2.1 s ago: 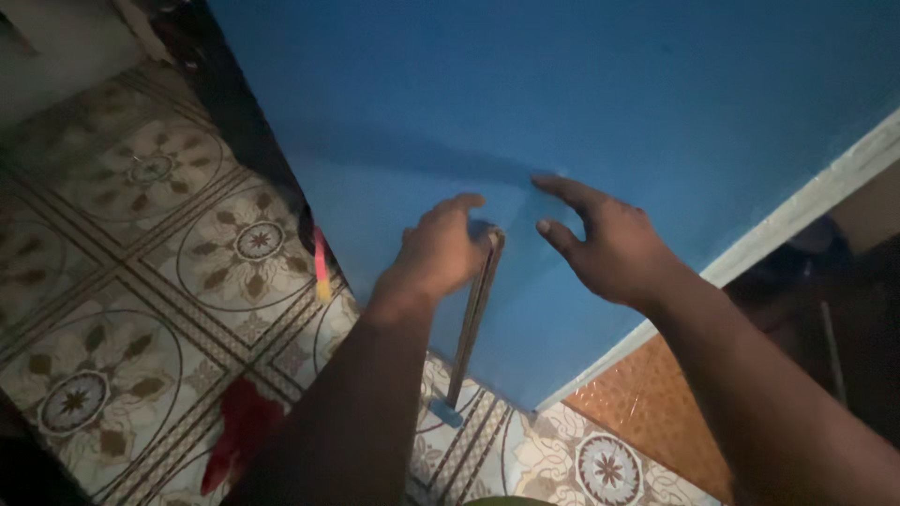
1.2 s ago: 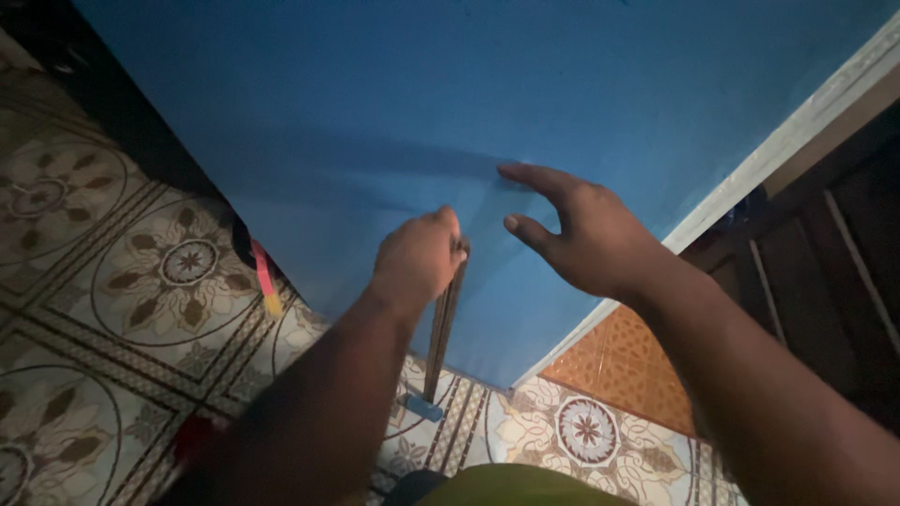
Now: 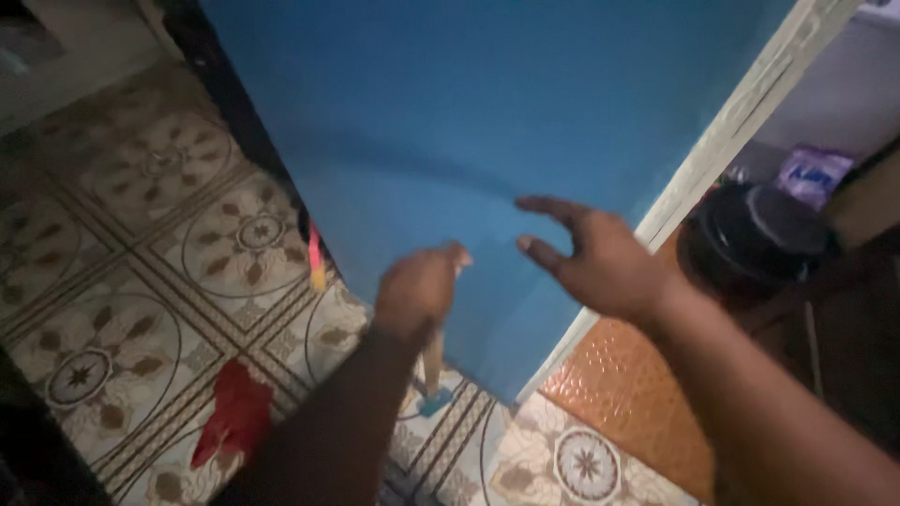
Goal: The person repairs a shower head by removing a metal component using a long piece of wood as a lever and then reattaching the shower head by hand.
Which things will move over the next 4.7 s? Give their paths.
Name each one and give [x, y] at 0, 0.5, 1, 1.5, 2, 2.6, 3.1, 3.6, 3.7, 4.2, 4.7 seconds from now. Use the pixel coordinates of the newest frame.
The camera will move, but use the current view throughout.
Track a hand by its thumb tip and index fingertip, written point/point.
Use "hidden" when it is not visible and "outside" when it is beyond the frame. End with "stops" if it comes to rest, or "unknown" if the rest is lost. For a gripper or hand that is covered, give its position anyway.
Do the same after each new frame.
wooden-handled scrub brush with blue head: [435, 349] [452, 416] [452, 358] [434, 341] [446, 329] [630, 298] [773, 357] [858, 379] [871, 373] [818, 308] [808, 277]
left hand: [450, 273]/[458, 266] [486, 480]/[481, 481] [453, 342]/[456, 357] [467, 312]/[461, 306] [496, 293]/[486, 281] [612, 323]/[616, 306] [779, 374]/[768, 330] [834, 383]/[865, 361] [855, 394]/[875, 316] [802, 347]/[801, 300] [805, 298]/[801, 261]
right hand: [517, 244]/[519, 204] [538, 294]/[544, 284] [517, 264]/[521, 247] [452, 255]/[455, 239] [468, 280]/[477, 249] [617, 310]/[648, 280] [816, 342]/[831, 346] outside/[887, 372] outside outside outside

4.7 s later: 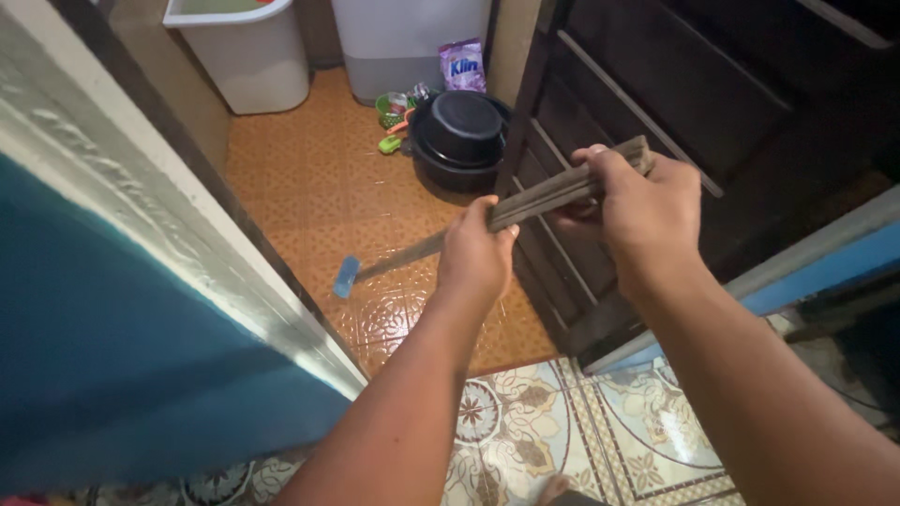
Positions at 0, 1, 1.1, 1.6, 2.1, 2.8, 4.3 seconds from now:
wooden-handled scrub brush with blue head: [501, 215] [468, 130] [469, 125] [455, 131] [404, 86] [298, 52] [127, 45]
left hand: [514, 225]/[493, 193] [468, 154]/[453, 122] [472, 158]/[435, 128] [408, 146]/[376, 125] [345, 88]/[315, 71] [225, 67]/[190, 57] [56, 89]/[26, 78]
right hand: [595, 147]/[576, 162] [515, 65]/[495, 97] [518, 56]/[503, 88] [498, 62]/[493, 82] [441, 32]/[437, 50] outside/[319, 13] outside/[122, 11]

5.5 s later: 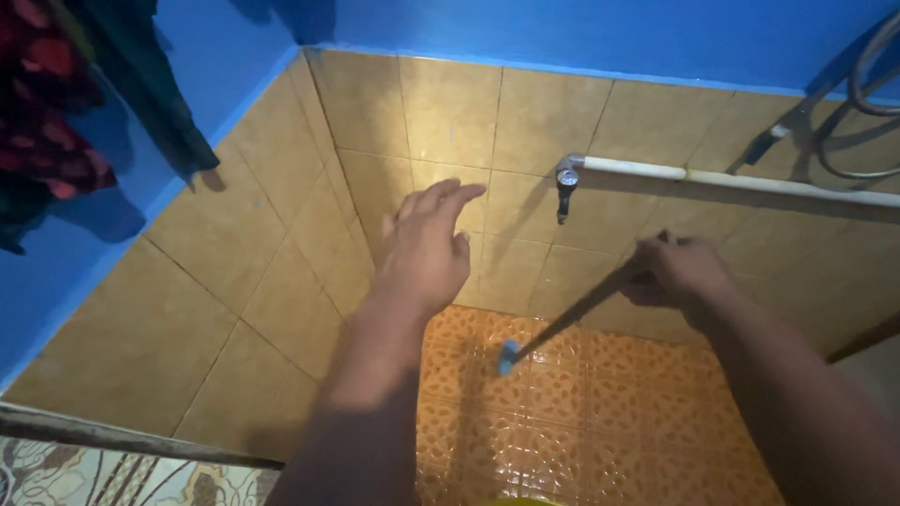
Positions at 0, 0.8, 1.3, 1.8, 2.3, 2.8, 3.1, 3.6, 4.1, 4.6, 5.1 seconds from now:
wooden-handled scrub brush with blue head: [577, 311] [590, 330] [612, 338] [557, 328] [589, 340] [611, 327] [576, 322] [549, 320] [596, 339] [606, 347] [558, 329]
right hand: [644, 245]/[634, 267] [649, 271]/[647, 288] [641, 275]/[645, 297] [621, 290]/[618, 300] [644, 286]/[642, 302] [636, 248]/[640, 279] [628, 242]/[625, 274] [625, 260]/[618, 279] [638, 279]/[638, 299] [630, 285]/[633, 308] [623, 275]/[623, 303]

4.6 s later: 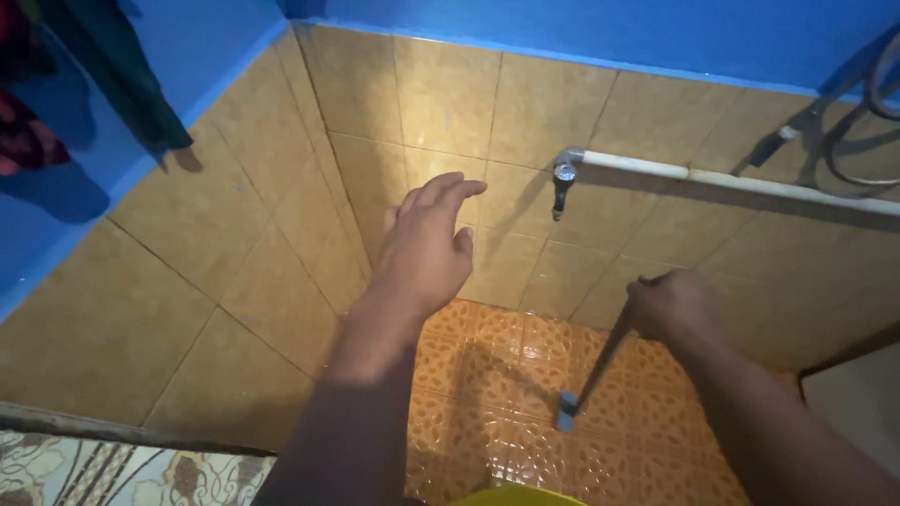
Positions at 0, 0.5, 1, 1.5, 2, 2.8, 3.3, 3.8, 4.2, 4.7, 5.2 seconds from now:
wooden-handled scrub brush with blue head: [607, 350] [559, 329] [555, 316] [606, 334] [591, 320] [560, 301] [577, 282] [589, 299] [566, 299] [542, 280] [583, 315]
left hand: [465, 233]/[480, 181] [468, 228]/[486, 180] [464, 226]/[480, 176] [466, 229]/[482, 178] [472, 230]/[482, 178] [443, 217]/[453, 168] [481, 201]/[444, 136] [457, 220]/[441, 150] [457, 212]/[442, 146] [446, 222]/[437, 161] [446, 207]/[434, 151]
right hand: [636, 288]/[637, 312] [629, 278]/[627, 306] [642, 253]/[638, 280] [665, 251]/[678, 277] [626, 251]/[628, 272] [609, 233]/[606, 238] [614, 205]/[620, 216] [609, 223]/[614, 239] [605, 224]/[610, 240] [600, 222]/[595, 230] [614, 245]/[616, 256]

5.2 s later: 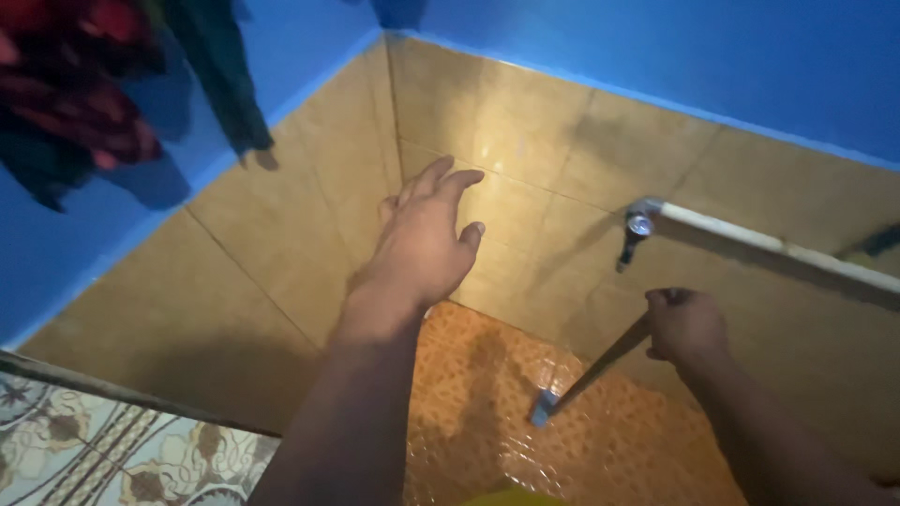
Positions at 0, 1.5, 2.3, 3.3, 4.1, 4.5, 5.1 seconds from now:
wooden-handled scrub brush with blue head: [606, 360] [569, 337] [573, 318] [595, 321] [540, 307] [537, 301] [607, 339]
left hand: [477, 229]/[473, 173] [442, 242]/[443, 183] [455, 234]/[455, 178] [458, 219]/[456, 164] [455, 214]/[455, 159] stops
right hand: [650, 293]/[651, 304] [617, 272]/[626, 287] [615, 258]/[613, 263] [621, 246]/[626, 267] [610, 247]/[604, 255] [614, 243]/[608, 254] [603, 254]/[611, 263]

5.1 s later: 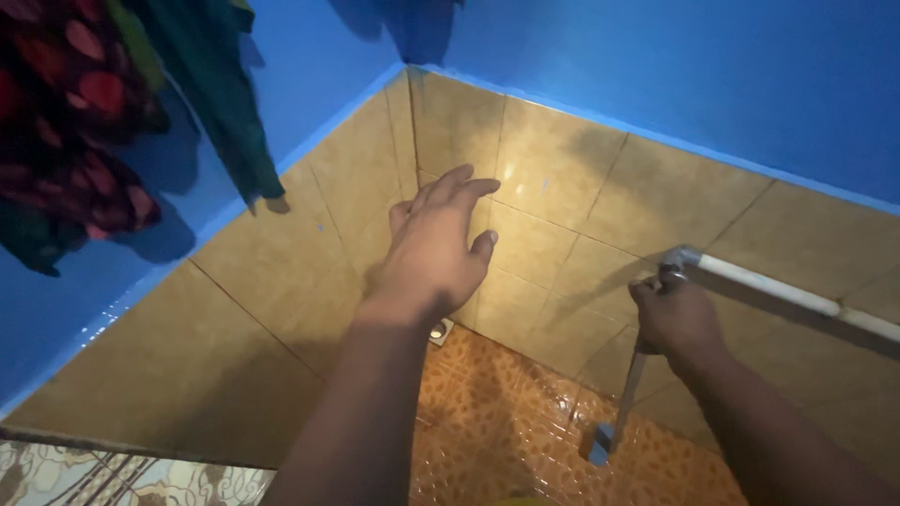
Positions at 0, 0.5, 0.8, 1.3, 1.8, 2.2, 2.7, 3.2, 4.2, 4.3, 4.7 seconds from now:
wooden-handled scrub brush with blue head: [634, 372] [563, 335] [543, 314] [605, 346] [609, 357] [560, 330] [568, 330] [630, 365] [556, 334] [554, 338] [578, 347]
left hand: [487, 239]/[490, 184] [479, 245]/[486, 178] [480, 244]/[484, 179] [468, 239]/[470, 182] [451, 241]/[459, 180] [431, 235]/[456, 178] [433, 237]/[458, 179] [465, 235]/[486, 178] [431, 239]/[443, 181] [429, 245]/[442, 184] [426, 247]/[444, 183]
right hand: [634, 285]/[642, 294] [632, 274]/[628, 285] [625, 262]/[621, 274] [629, 276]/[637, 282] [621, 278]/[638, 279] [615, 271]/[611, 280] [621, 273]/[618, 279] [655, 299]/[658, 306] [617, 283]/[620, 290] [618, 287]/[613, 293] [621, 289]/[621, 297]

